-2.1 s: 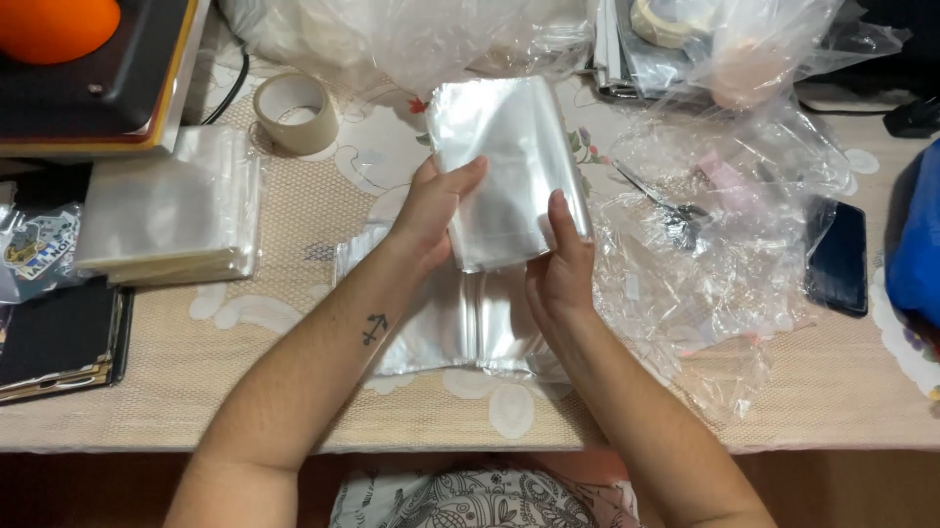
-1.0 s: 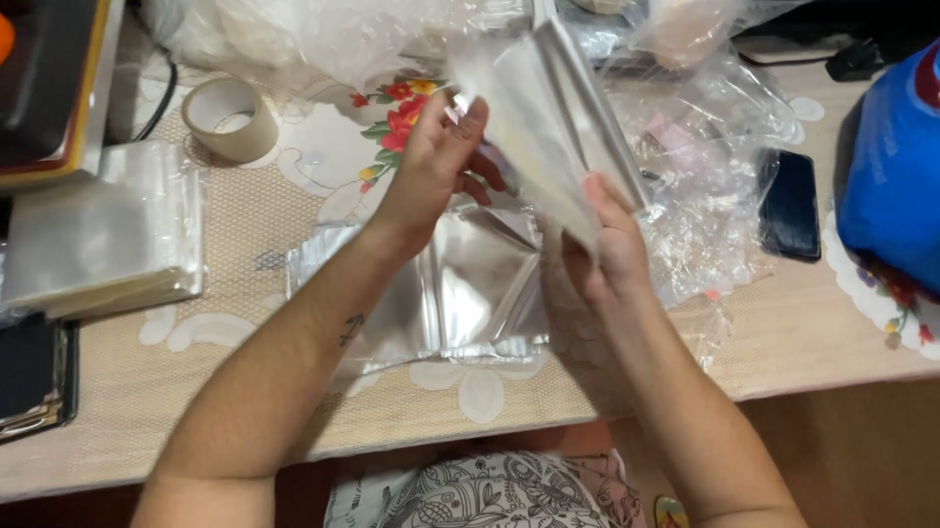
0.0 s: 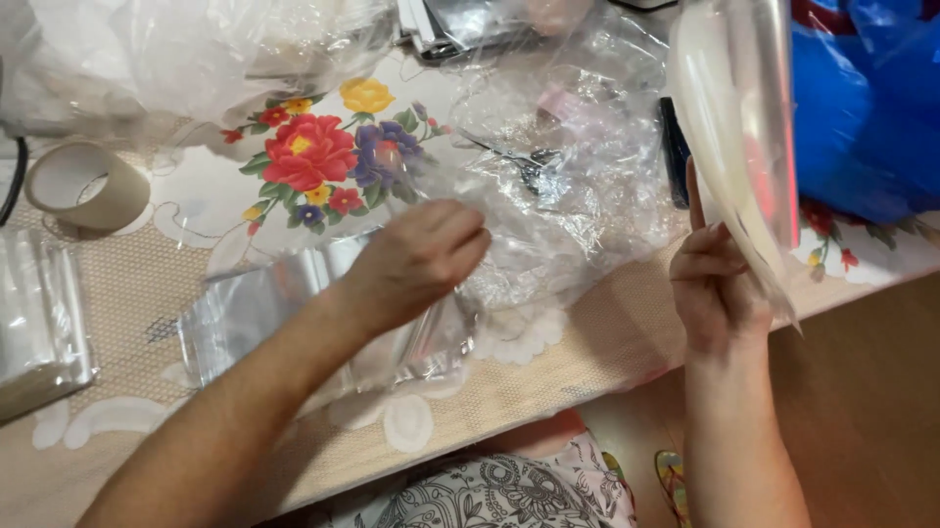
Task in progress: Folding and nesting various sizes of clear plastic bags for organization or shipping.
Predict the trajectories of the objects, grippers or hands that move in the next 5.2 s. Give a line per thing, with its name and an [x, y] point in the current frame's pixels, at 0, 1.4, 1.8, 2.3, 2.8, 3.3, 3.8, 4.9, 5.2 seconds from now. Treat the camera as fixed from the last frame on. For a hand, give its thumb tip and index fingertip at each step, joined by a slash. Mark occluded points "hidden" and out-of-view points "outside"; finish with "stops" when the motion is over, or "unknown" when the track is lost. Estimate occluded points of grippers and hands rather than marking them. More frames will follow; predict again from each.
stack of clear plastic bags: [734, 139] [509, 88] [505, 90] [498, 90] [482, 103] [478, 104] [446, 151] [459, 150] [464, 121]
single clear plastic bag: [433, 301] [366, 213] [339, 196] [305, 155] [304, 166] [282, 158] [305, 121] [297, 111] [304, 117]
left hand: [469, 234]/[470, 244] [370, 150]/[375, 138] [325, 119]/[330, 124] [256, 79]/[290, 91] [363, 249]/[362, 246] [333, 213]/[340, 215] [345, 184]/[358, 162] [326, 183]/[375, 94] [366, 180]/[361, 74]
right hand: [745, 211]/[728, 161] [540, 132]/[533, 123] [533, 132]/[524, 118] [528, 135]/[532, 139] [525, 141]/[527, 144] [525, 147]/[531, 150] [476, 162]/[452, 116] [503, 168]/[515, 137] [518, 141]/[530, 115]

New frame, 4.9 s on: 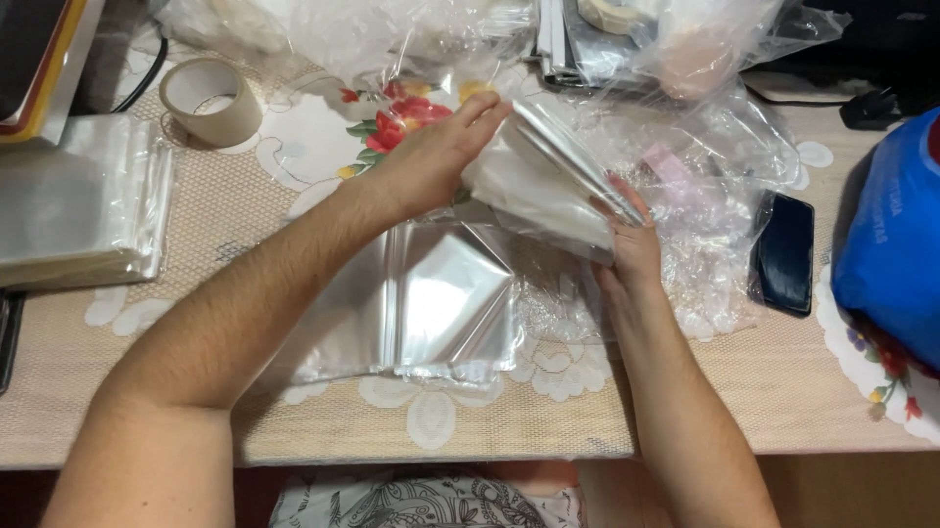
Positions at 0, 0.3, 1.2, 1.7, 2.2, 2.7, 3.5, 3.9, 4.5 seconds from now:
stack of clear plastic bags: [555, 176] [574, 152] [575, 172] [591, 152] [589, 156] [576, 173] [526, 232] [553, 226] [533, 216]
single clear plastic bag: [433, 95] [437, 103] [438, 84] [406, 105] [396, 105] [403, 100] [413, 126] [426, 149] [388, 146]
left hand: [432, 168]/[508, 102] [470, 177]/[503, 81] [467, 110]/[476, 94] [429, 153]/[444, 139] [440, 180]/[425, 152] [425, 167]/[449, 131] [470, 175]/[485, 126] [440, 190]/[481, 118] [454, 229]/[529, 183]
right hand: [594, 206]/[612, 180] [621, 186]/[639, 165] [628, 182]/[630, 167] [635, 190]/[655, 175] [632, 194]/[653, 175] [610, 211]/[626, 195] [552, 204]/[500, 130] [600, 252]/[618, 232] [555, 261]/[573, 242]

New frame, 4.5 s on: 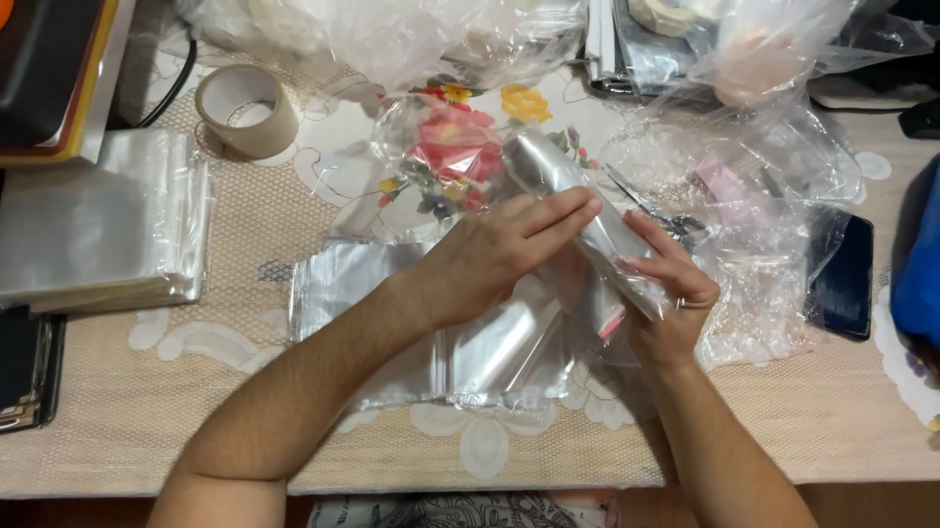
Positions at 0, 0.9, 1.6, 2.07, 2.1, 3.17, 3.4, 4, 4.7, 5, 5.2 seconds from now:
stack of clear plastic bags: [585, 232] [610, 209] [591, 243] [579, 240] [576, 239] [580, 226] [570, 225] [601, 205] [635, 188] [621, 192] [569, 244]
single clear plastic bag: [438, 158] [471, 130] [468, 170] [482, 159] [481, 154] [448, 143] [446, 159] [496, 121] [447, 105] [435, 134] [435, 136]
left hand: [503, 245]/[591, 202] [502, 194]/[547, 156] [554, 241]/[567, 181] [531, 244]/[533, 137] [530, 243]/[534, 136] [494, 217]/[550, 171] [506, 239]/[568, 194] [499, 209]/[551, 181] [476, 170]/[506, 142] [419, 171]/[442, 154] [461, 200]/[470, 183]
right hand: [609, 280]/[627, 260] [657, 250]/[674, 226] [699, 235]/[664, 212] [633, 255]/[633, 224] [629, 257]/[634, 224] [605, 251]/[624, 244] [586, 261]/[603, 253] [631, 233]/[657, 222] [673, 227]/[711, 228] [668, 222]/[700, 212] [635, 230]/[643, 205]

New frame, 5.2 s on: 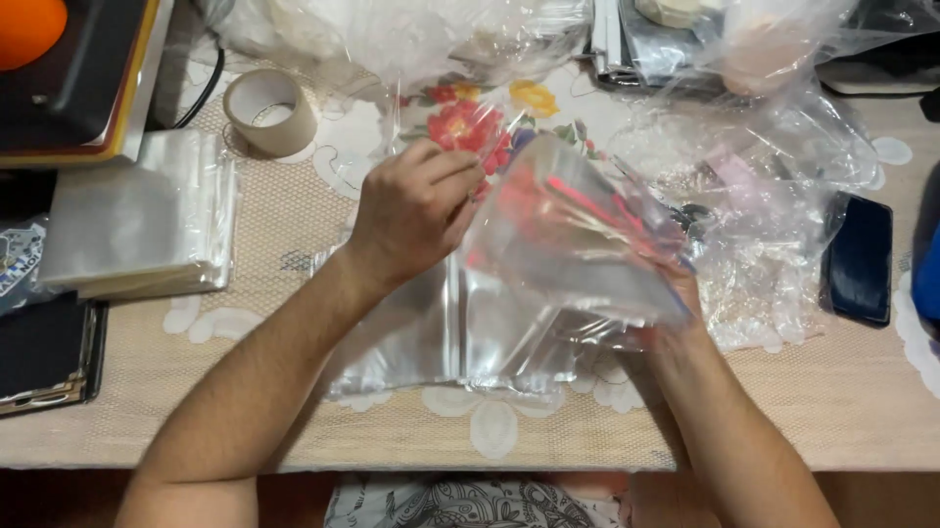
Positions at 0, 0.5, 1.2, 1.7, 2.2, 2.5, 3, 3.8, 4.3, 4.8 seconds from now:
stack of clear plastic bags: [580, 235] [542, 218] [529, 177] [539, 160] [526, 130] [531, 128] [529, 133] [528, 141] [536, 136] [536, 138]
single clear plastic bag: [448, 132] hidden hidden [433, 115] stops
left hand: [473, 191]/[481, 174] [526, 259]/[508, 211] [536, 178]/[506, 187] [545, 179]/[531, 171] [514, 168]/[503, 146] [517, 177]/[509, 156] [517, 176]/[511, 150] [517, 174]/[508, 144] [519, 158]/[501, 154] [520, 182]/[507, 145]
right hand: [645, 219]/[654, 195] [583, 241]/[587, 203] [571, 209]/[592, 184] [584, 168]/[564, 185] [525, 172]/[549, 144] [521, 154]/[540, 125] [534, 143]/[543, 119] [520, 166]/[540, 111] [562, 167]/[605, 130] [529, 184]/[559, 128]

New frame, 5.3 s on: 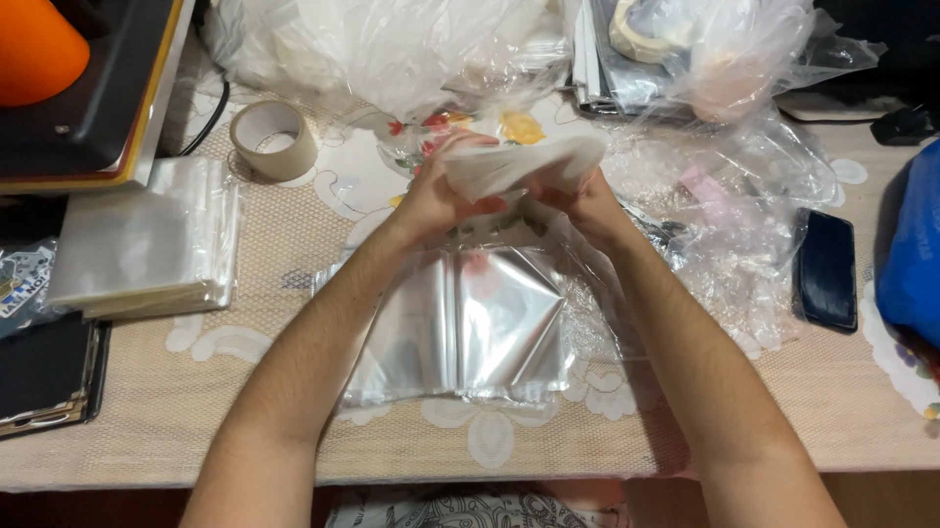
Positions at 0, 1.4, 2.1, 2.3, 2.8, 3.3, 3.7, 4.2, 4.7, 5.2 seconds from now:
stack of clear plastic bags: [521, 170] [479, 215] [477, 205] [477, 190] [481, 179] [466, 177] [462, 175] [479, 154] [560, 148] [558, 164]
left hand: [508, 212]/[498, 142] [461, 203]/[443, 191] [461, 202]/[444, 187] [446, 189]/[426, 173] [465, 180]/[429, 164] [473, 185]/[460, 163] [485, 139]/[471, 163] [482, 124]/[473, 134] [499, 217]/[488, 180] [442, 213]/[465, 201]
right hand: [518, 192]/[525, 156] [505, 172]/[511, 185] [497, 221]/[511, 170] [507, 196]/[511, 182] [493, 186]/[513, 188] [530, 225]/[497, 173] [510, 234]/[481, 177] [506, 171]/[500, 179] [596, 194]/[593, 201] [585, 213]/[583, 215]

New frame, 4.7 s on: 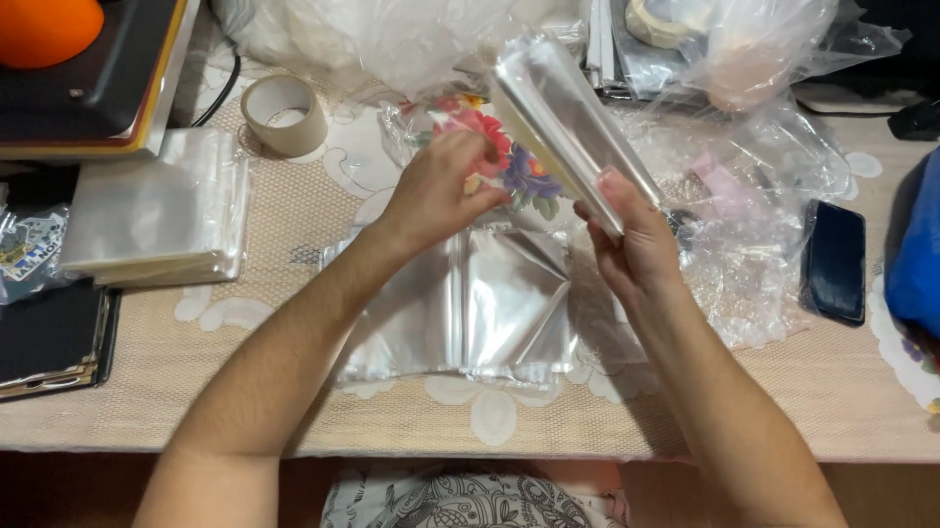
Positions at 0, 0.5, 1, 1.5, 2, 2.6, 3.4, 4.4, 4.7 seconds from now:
stack of clear plastic bags: [573, 132] [570, 148] [548, 174] [565, 186] [582, 157] [582, 161] [464, 184] [429, 197] [447, 197]
single clear plastic bag: [438, 139] [442, 133] [446, 126] [469, 120] [535, 127] [597, 166] [458, 179] [429, 191] [442, 189]
left hand: [509, 201]/[498, 163] [450, 196]/[474, 185] [481, 170]/[496, 146] [500, 188]/[549, 128] [540, 204]/[623, 151] [667, 300]/[734, 238] [397, 156]/[427, 134] [375, 150]/[404, 159] [403, 150]/[416, 168]
right hand: [607, 179]/[604, 187] [595, 199]/[593, 201] [574, 209]/[573, 206] [559, 214]/[581, 182] [594, 189]/[600, 184] [608, 191]/[610, 185] [529, 188]/[509, 209] [490, 242]/[463, 218] [516, 222]/[501, 196]

